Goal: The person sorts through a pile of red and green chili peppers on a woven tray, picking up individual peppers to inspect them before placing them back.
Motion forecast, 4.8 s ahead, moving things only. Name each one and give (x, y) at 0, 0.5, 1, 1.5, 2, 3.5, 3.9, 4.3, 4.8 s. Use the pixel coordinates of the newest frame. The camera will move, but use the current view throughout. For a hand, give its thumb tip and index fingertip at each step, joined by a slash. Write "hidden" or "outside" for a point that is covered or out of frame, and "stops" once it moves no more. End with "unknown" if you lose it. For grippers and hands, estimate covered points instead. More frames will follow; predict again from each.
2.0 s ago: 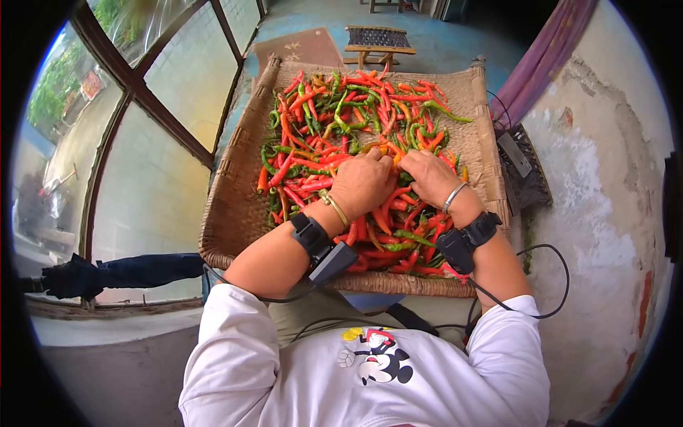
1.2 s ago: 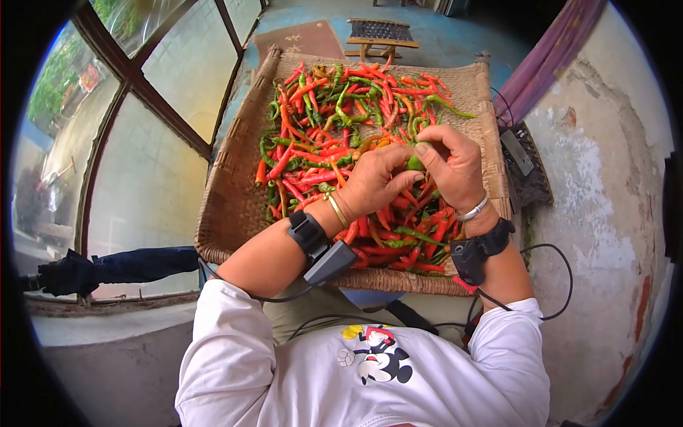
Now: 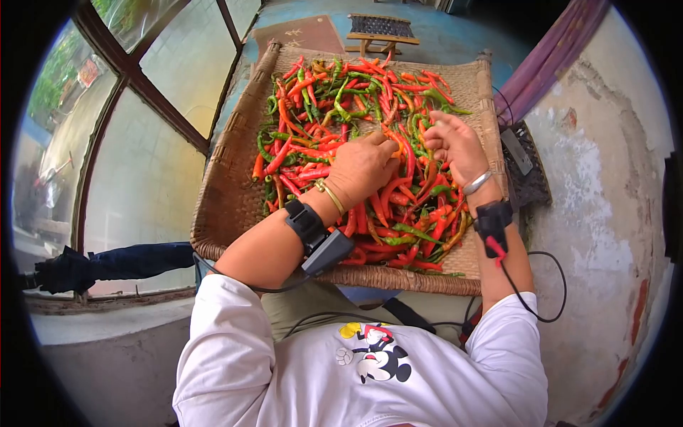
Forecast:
slender red chili pepper: (407, 153) (406, 158) (402, 151) (448, 158) hidden hidden hidden hidden hidden
small red chili pepper: hidden hidden hidden (403, 155) (397, 142) (443, 109) stops
left hand: (397, 163)/(395, 151) (394, 157)/(396, 151) (390, 129)/(388, 122) (377, 129)/(379, 134) (394, 158)/(392, 154) (400, 173)/(388, 157) (391, 172)/(380, 159) (394, 177)/(382, 164) (393, 169)/(386, 170)
right hand: (448, 120)/(435, 120) (400, 167)/(401, 150) (394, 159)/(393, 159) (433, 125)/(421, 136) (402, 162)/(412, 155) (440, 125)/(432, 124) (398, 165)/(398, 157) (406, 147)/(404, 143) (403, 146)/(402, 147)

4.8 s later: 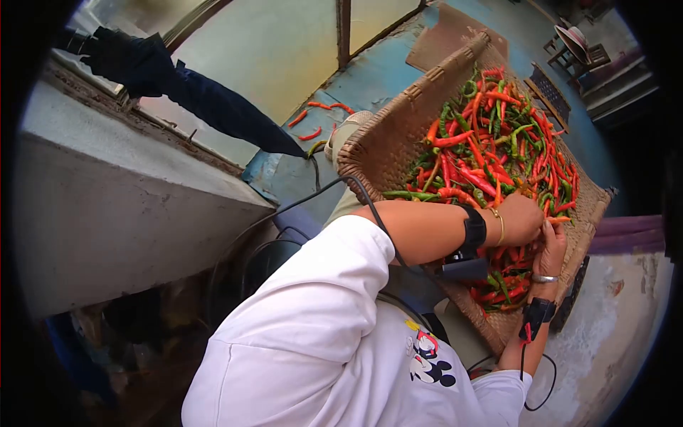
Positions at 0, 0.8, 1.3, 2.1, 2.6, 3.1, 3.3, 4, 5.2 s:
curved green chili pepper: hidden hidden hidden (530, 230) (546, 236) (577, 228) (584, 207) (560, 192) (560, 192)
left hand: (535, 232)/(527, 227) (543, 233)/(533, 224) (550, 228)/(536, 221) (545, 231)/(545, 222) (536, 249)/(532, 239) (551, 232)/(552, 223) (551, 231)/(550, 217) (526, 231)/(526, 228) (537, 227)/(541, 217)
right hand: (549, 221)/(546, 220) (566, 214)/(558, 215) (573, 224)/(569, 224) (557, 228)/(556, 234) (560, 231)/(556, 234) (592, 222)/(582, 219) (577, 213)/(574, 206) (565, 216)/(561, 210) (578, 236)/(575, 229)

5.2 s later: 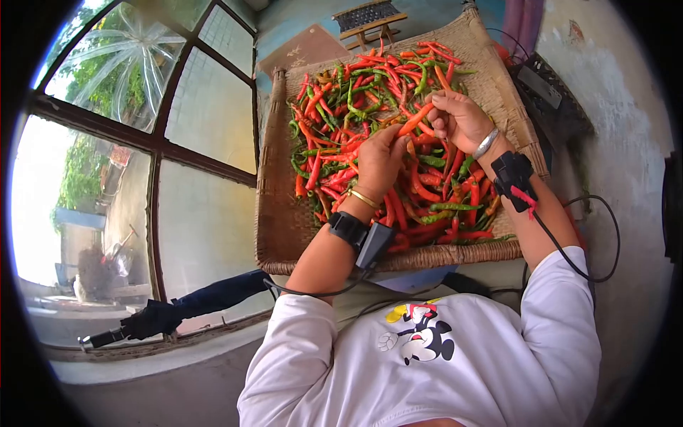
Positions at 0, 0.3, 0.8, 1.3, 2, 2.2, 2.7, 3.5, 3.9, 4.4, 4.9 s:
long orange-red chili pepper: (416, 118) (419, 119) (436, 120) (435, 66) stops
curved red chili pepper: hidden hidden hidden (418, 180) (426, 168) (422, 149) (396, 156) (439, 99) (438, 99) hidden hidden
brownish-orange chili pepper: hidden hidden hidden hidden hidden hidden hidden (424, 166) (422, 165) (430, 107) (451, 79)
left hand: (409, 145)/(405, 133) (411, 140)/(408, 133) (416, 158)/(422, 139) (397, 150)/(398, 146) (415, 152)/(410, 141) (426, 158)/(422, 150) (386, 131)/(393, 136) (390, 147)/(387, 140) (383, 143)/(371, 134) (406, 142)/(409, 123) (426, 161)/(421, 145)
right hand: (437, 98)/(429, 100) (411, 123)/(407, 131) (442, 98)/(436, 112) (407, 138)/(417, 143) (418, 137)/(430, 145) (419, 127)/(427, 139) (409, 156)/(424, 166) (442, 89)/(440, 100) (415, 156)/(429, 152) (411, 119)/(405, 131) (455, 78)/(443, 81)

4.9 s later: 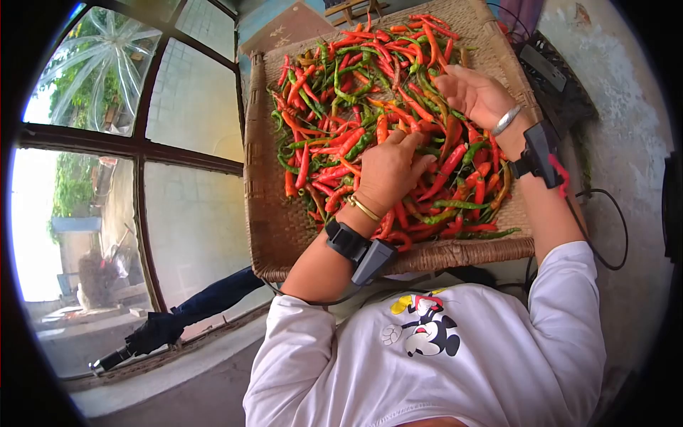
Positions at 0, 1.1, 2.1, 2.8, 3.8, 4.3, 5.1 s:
tapered red chili pepper: (418, 144) (416, 105) (461, 61) stops
dark orange chili pepper: hidden hidden (423, 126) (415, 129) (439, 71) (443, 67) (443, 67)
yellow-orange chili pepper: hidden hidden (393, 141) (393, 141) (393, 141) (401, 140) (412, 119)
left hand: (427, 157)/(421, 138) (417, 146)/(416, 141) (430, 165)/(424, 152) (418, 147)/(414, 129) (382, 124)/(391, 119) (394, 143)/(392, 133) (422, 151)/(418, 152)
right hand: (459, 61)/(445, 64) (417, 113)/(419, 126) (438, 119)/(436, 109) (435, 134)/(426, 127) (446, 63)/(436, 75) (412, 164)/(422, 152) (416, 118)/(413, 125)

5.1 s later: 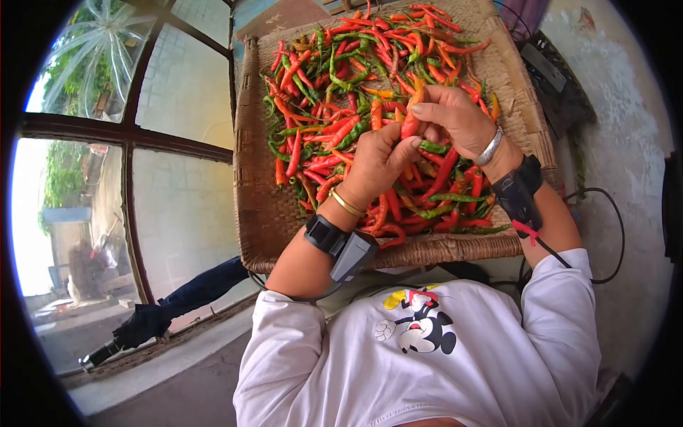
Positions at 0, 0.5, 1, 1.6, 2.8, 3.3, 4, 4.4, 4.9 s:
yellow-orange chili pepper: (413, 107) (439, 49) (439, 49) (439, 49) hidden hidden hidden hidden hidden
long bright red chili pepper: (443, 174) (448, 160) (450, 149) (427, 91) (463, 37) stops
long orange chili pepper: (399, 114) (399, 114) (399, 114) (399, 114) (416, 126) (422, 42) (430, 53) hidden hidden
wrinkled green chili pepper: (432, 147) (432, 147) (432, 147) (432, 147) (432, 147) (432, 147) (414, 114) (417, 103) (418, 74)
left hand: (421, 141)/(417, 142) (442, 175)/(435, 162) (435, 168)/(425, 165) (391, 121)/(387, 121) (420, 149)/(412, 132) (396, 130)/(390, 121) (405, 132)/(403, 124) (413, 132)/(419, 132) (402, 128)/(399, 125)
right hand: (417, 106)/(412, 114) (461, 45)/(450, 56) (436, 99)/(437, 99) (458, 69)/(450, 93) (416, 96)/(421, 113) (461, 51)/(450, 59) (423, 131)/(436, 133) (424, 95)/(420, 106) (442, 55)/(428, 63)

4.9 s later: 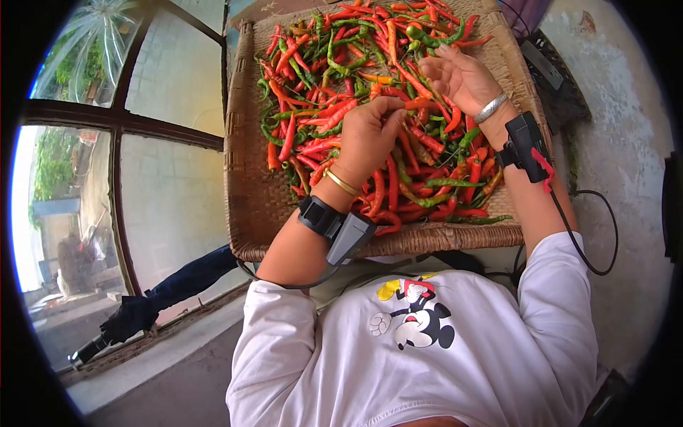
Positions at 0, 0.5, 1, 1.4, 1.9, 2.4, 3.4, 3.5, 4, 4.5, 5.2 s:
plump red chili pepper: (420, 105) (402, 105) (409, 82) (418, 59) (434, 78) hidden hidden hidden hidden hidden hidden
pointed orange-red chili pepper: hidden hidden hidden hidden hidden hidden (419, 84) (435, 66) (437, 59) (427, 69) (405, 82)
left hand: (404, 112)/(400, 109) (390, 110)/(386, 102) (391, 102)/(383, 90) (416, 124)/(414, 106) (395, 99)/(390, 85) (378, 101)/(373, 92) (382, 103)/(371, 96) (391, 112)/(378, 95) (409, 192)/(416, 159) (359, 149)/(370, 124) (404, 132)/(401, 125)
right hand: (446, 42)/(432, 50) (416, 119)/(425, 110) (426, 101)/(436, 99) (417, 89)/(418, 92) (442, 59)/(438, 66) (409, 135)/(418, 128) (443, 80)/(436, 73) (458, 71)/(454, 63) (437, 71)/(426, 72) (432, 74)/(422, 82) (406, 93)/(394, 104)

